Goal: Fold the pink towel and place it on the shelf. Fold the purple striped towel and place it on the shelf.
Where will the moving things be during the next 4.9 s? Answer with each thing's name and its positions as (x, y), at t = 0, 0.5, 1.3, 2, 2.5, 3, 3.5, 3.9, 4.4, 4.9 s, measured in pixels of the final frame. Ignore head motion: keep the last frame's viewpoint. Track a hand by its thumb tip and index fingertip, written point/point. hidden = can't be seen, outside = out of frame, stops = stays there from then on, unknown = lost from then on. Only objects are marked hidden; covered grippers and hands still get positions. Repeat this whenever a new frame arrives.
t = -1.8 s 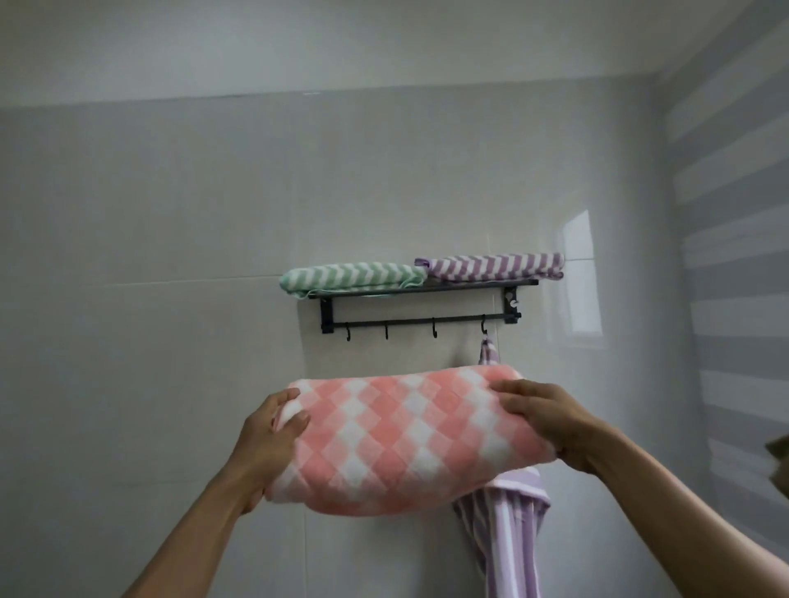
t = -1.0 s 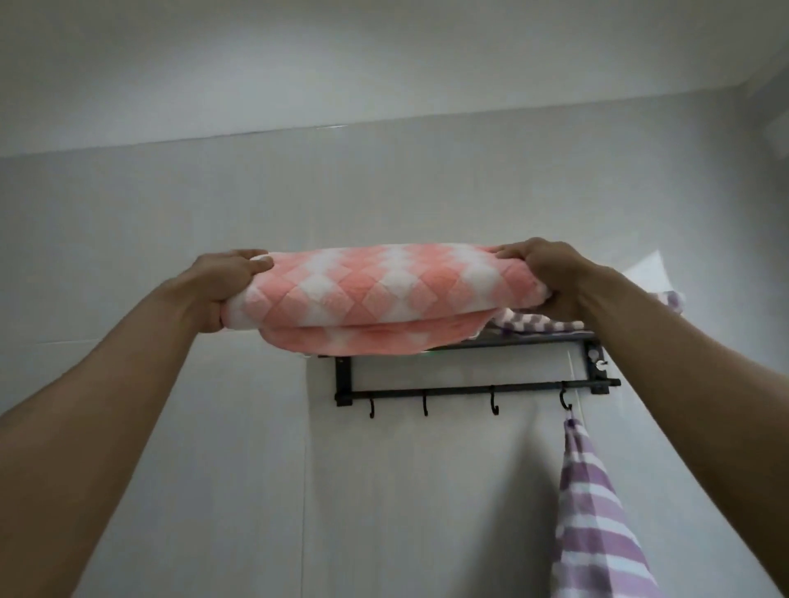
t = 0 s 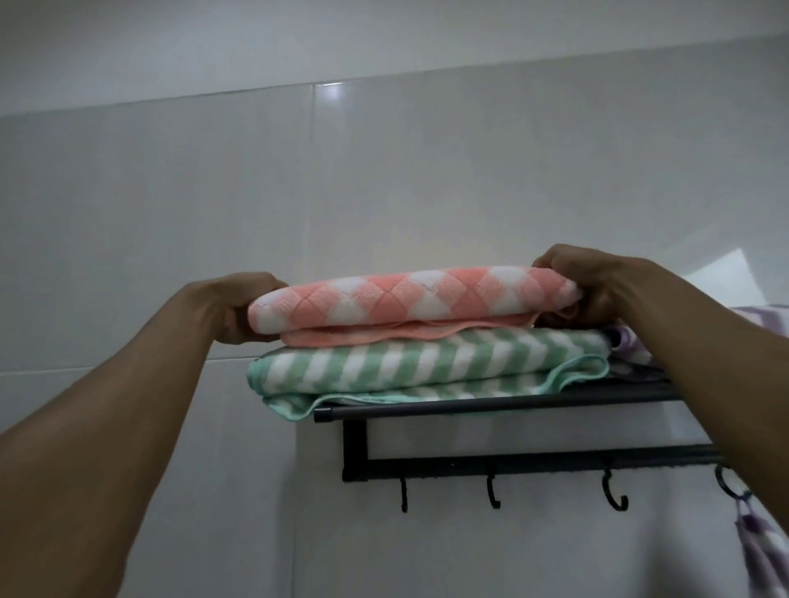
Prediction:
purple towel with wide stripes: (767, 557) (767, 557) (767, 557) (767, 557) (767, 557) (767, 557) outside outside hidden hidden
left hand: (291, 306)/(303, 319) (299, 283)/(295, 312) (290, 286)/(279, 272) (737, 524)/(647, 491) outside outside (762, 564)/(770, 560) outside outside unknown
right hand: (535, 286)/(529, 294) (534, 264)/(543, 273) (530, 314)/(522, 296) outside outside outside outside outside outside unknown

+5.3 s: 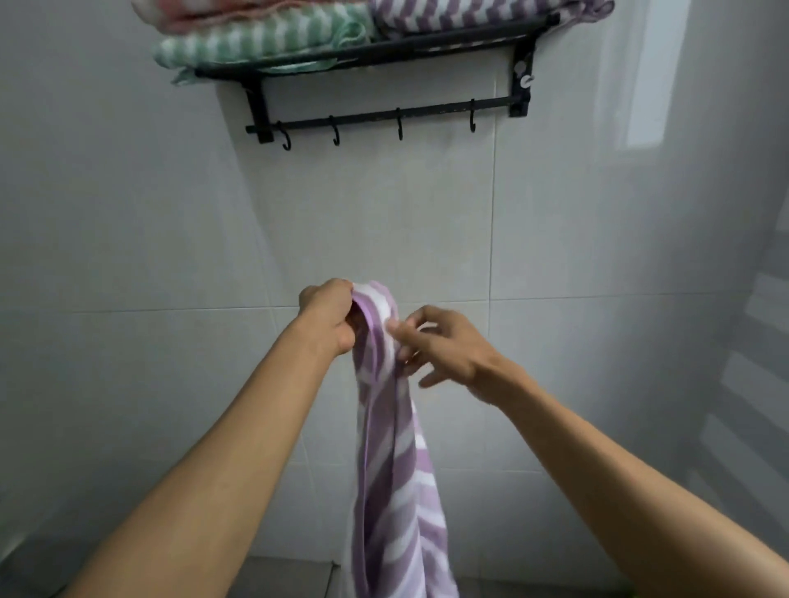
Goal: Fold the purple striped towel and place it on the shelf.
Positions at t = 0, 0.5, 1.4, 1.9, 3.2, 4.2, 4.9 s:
purple towel with wide stripes: (394, 456) (333, 421) (342, 416) (409, 364) (402, 402) (409, 406) (411, 440)
left hand: (352, 293)/(352, 287) (316, 244)/(307, 230) (271, 299)/(260, 298) (368, 289)/(351, 248) (395, 305)/(401, 274) (403, 286)/(406, 286) (406, 317)/(411, 312)
right hand: (384, 330)/(406, 335) (308, 372)/(345, 356) (424, 280)/(436, 301) (396, 204)/(392, 205) (414, 306)/(424, 313) (409, 296)/(414, 295) (412, 315)/(417, 288)

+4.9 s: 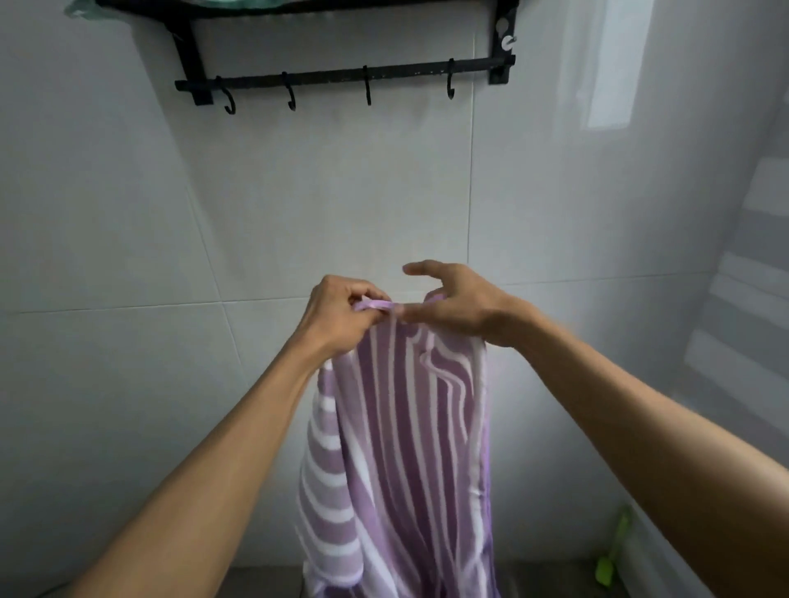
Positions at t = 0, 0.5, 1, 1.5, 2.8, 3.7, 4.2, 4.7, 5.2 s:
purple towel with wide stripes: (397, 456) (429, 421) (412, 435) (429, 409) (361, 403) (365, 373) (347, 388) (351, 380) (377, 383)
left hand: (387, 314)/(392, 308) (343, 353)/(324, 356) (403, 305)/(381, 309) (378, 266)/(378, 276) (273, 253)/(286, 250) (195, 224)/(206, 228) (201, 249)/(215, 255) (191, 228)/(199, 231) (226, 254)/(222, 257)
right hand: (397, 313)/(400, 280) (510, 267)/(500, 275) (417, 297)/(411, 303) (419, 270)/(416, 263) (425, 398)/(438, 401) (434, 221)/(467, 213) (453, 256)/(461, 237) (465, 204)/(468, 207) (476, 212)/(476, 221)

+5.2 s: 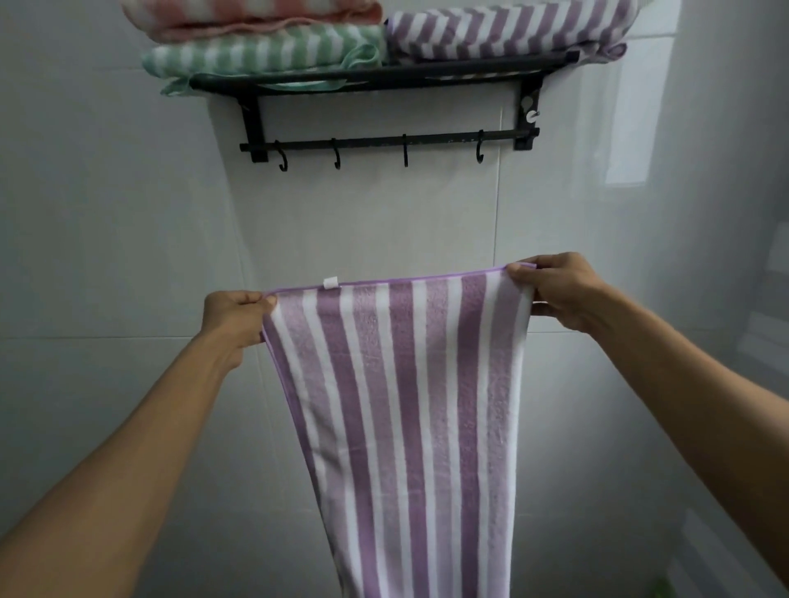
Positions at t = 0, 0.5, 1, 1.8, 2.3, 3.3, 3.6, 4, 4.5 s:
purple towel with wide stripes: (407, 425) (414, 501) (406, 486) (406, 488) (416, 491) (418, 470) (408, 459) (403, 482) (404, 493)
left hand: (274, 296)/(271, 298) (332, 428)/(318, 446) (301, 353)/(305, 367) (316, 394)/(311, 403) (303, 395)/(303, 402) (293, 340)/(260, 322) (293, 328)/(266, 321) (288, 353)/(266, 332) (307, 355)/(294, 341)
right hand: (505, 268)/(504, 275) (502, 427)/(507, 446) (508, 357)/(487, 366) (498, 373)/(490, 383) (489, 382)/(481, 382) (510, 300)/(537, 297) (511, 325)/(519, 301) (502, 324)/(514, 319) (507, 337)/(509, 325)

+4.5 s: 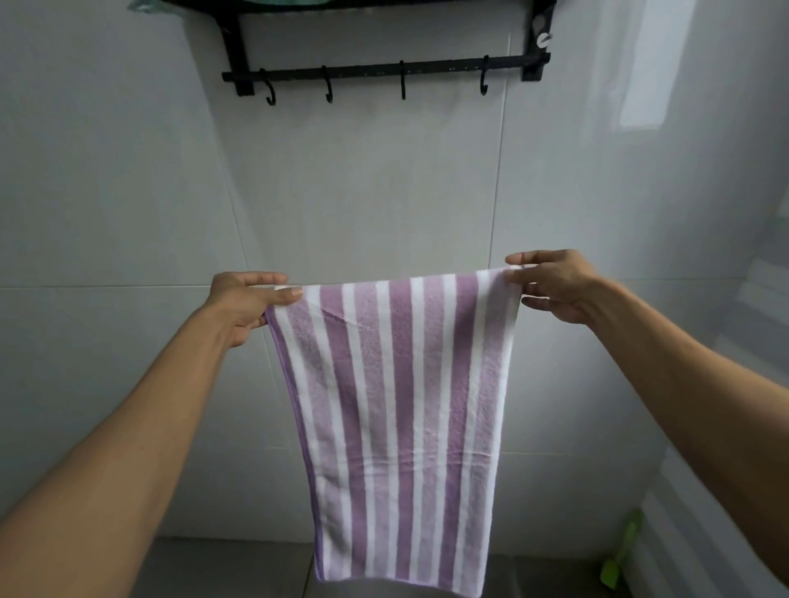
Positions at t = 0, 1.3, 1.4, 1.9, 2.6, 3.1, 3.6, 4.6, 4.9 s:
purple towel with wide stripes: (397, 425) (409, 415) (412, 427) (403, 447) (387, 367) (392, 387) (390, 369) (374, 370) (377, 404)
left hand: (301, 297)/(288, 283) (323, 386)/(317, 397) (311, 350)/(309, 366) (301, 355)/(296, 357) (284, 275)/(256, 278) (288, 344)/(285, 302) (293, 319)/(285, 281) (286, 320)/(287, 337) (280, 355)/(279, 363)
right hand: (503, 279)/(506, 268) (496, 383)/(493, 386) (501, 344)/(494, 361) (488, 328)/(486, 344) (488, 263)/(488, 261) (497, 302)/(488, 277) (500, 292)/(495, 268) (471, 349)/(467, 361) (465, 349)/(458, 364)

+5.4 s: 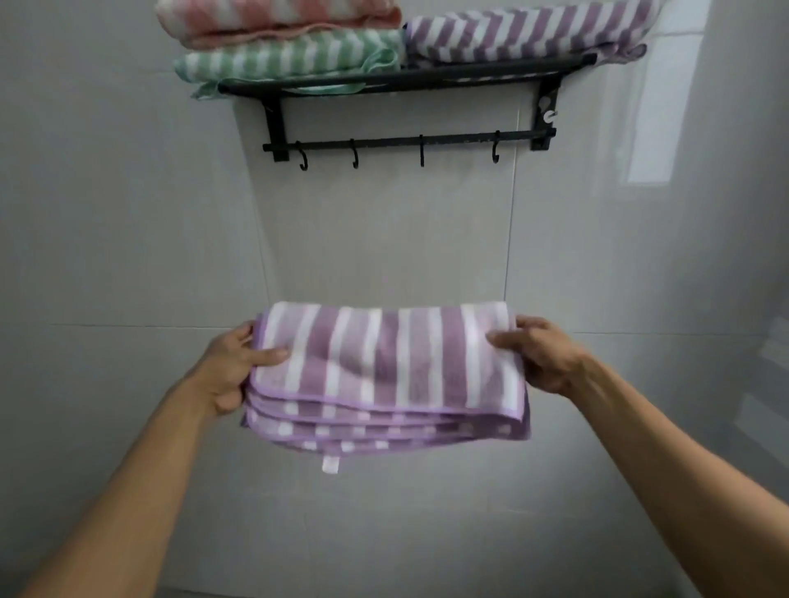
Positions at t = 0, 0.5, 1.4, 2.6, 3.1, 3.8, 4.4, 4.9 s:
purple towel with wide stripes: (388, 376) (396, 340) (401, 412) (369, 454) (360, 479) (489, 462) (656, 254) outside
left hand: (299, 363)/(291, 338) (258, 305)/(269, 284) (282, 384)/(289, 393) (292, 393)/(285, 424) (276, 423)/(263, 426) (335, 395)/(347, 385) (445, 171)/(420, 142) outside
right hand: (489, 348)/(479, 339) (527, 309)/(519, 290) (543, 371)/(520, 354) (455, 434)/(462, 444) (452, 484)/(476, 454) (647, 467)/(636, 448) outside outside

